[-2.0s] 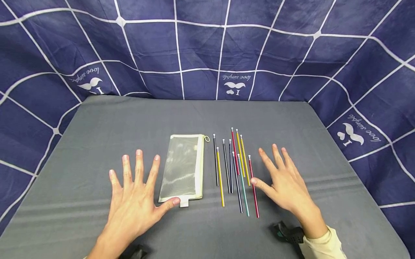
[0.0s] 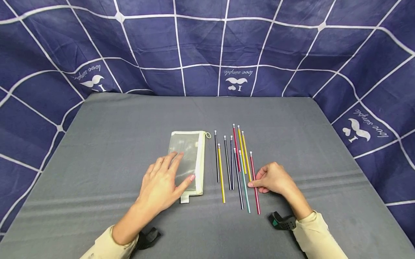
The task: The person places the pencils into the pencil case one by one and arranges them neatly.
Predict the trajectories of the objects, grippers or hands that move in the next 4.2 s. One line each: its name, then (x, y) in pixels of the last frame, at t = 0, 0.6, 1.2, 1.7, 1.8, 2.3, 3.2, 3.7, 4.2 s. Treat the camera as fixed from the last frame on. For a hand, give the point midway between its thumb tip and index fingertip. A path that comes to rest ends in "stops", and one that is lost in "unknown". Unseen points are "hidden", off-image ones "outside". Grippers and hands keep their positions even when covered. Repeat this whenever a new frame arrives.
red pencil: (255, 183) (255, 183) (257, 184) (257, 184) (257, 184) (257, 182) (252, 173) (241, 168) (226, 164)
left hand: (184, 167) (196, 167) (197, 171) (193, 172) (192, 173) (188, 173) (179, 172) stops
right hand: (251, 187) (252, 187) (254, 187) (254, 187) (254, 187) (255, 185) (250, 175) (238, 170) (224, 165)

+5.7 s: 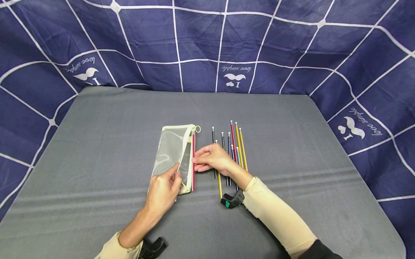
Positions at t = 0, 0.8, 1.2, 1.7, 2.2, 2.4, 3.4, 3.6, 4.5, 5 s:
red pencil: (194, 160) (183, 159) (157, 158) stops
yellow pencil: (244, 152) (244, 152) (244, 152) (244, 152) (244, 152) (244, 152) (244, 152) (244, 152) (249, 154) (252, 159)
right hand: (189, 161) (184, 158) (184, 158) (194, 155) (210, 152) (215, 152) (242, 146) (244, 147) (242, 151) (246, 156)

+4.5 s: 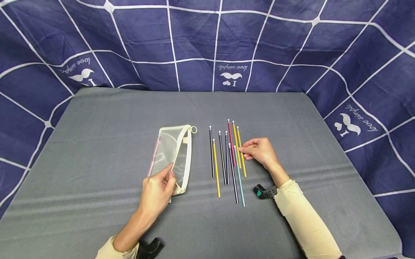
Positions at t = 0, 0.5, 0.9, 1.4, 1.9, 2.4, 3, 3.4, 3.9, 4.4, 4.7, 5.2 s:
yellow pencil: (242, 152) (245, 156) (247, 157) (248, 157) (249, 156) (240, 155) (214, 156) (203, 156) (191, 156) (181, 158) (156, 160) (156, 160)
right hand: (239, 149) (243, 155) (245, 155) (246, 154) (247, 152) (238, 149) (212, 151) (200, 152) (188, 153) (180, 158) (182, 154) (187, 152)

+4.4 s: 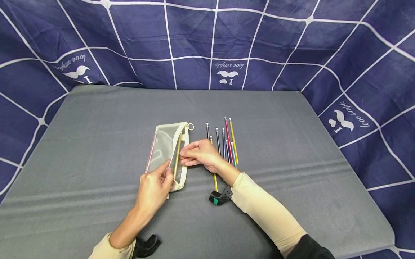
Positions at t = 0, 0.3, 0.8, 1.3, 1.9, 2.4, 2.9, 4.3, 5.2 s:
yellow pencil: (178, 153) (153, 156) stops
right hand: (178, 154) (180, 151) (185, 148) (197, 146) (213, 143) (226, 140) (235, 140) (235, 142) (238, 137)

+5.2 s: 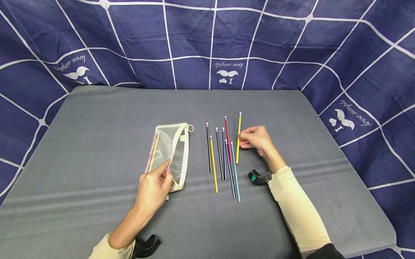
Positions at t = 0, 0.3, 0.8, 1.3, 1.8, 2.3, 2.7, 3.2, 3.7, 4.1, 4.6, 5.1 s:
yellow pencil: (239, 138) (234, 137) (225, 138) (216, 140) (206, 144) (195, 149) (190, 151) (185, 153) (180, 155) (153, 157) stops
right hand: (238, 137) (233, 136) (224, 137) (214, 139) (204, 143) (193, 148) (186, 150) (182, 152) (178, 156) (174, 155) (177, 152) (184, 149)

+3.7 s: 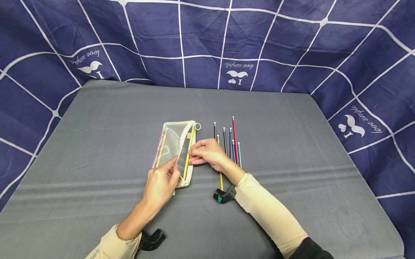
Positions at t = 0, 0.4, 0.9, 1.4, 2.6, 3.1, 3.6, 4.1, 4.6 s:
yellow pencil: (189, 153) (163, 153) stops
teal pencil: (240, 157) (240, 157) (240, 157) (240, 157) (240, 157) (240, 157) (240, 157) (240, 157) (244, 173)
right hand: (186, 153) (182, 152) (186, 150) (192, 147) (221, 147) (231, 148) (238, 152) (239, 161) (239, 167)

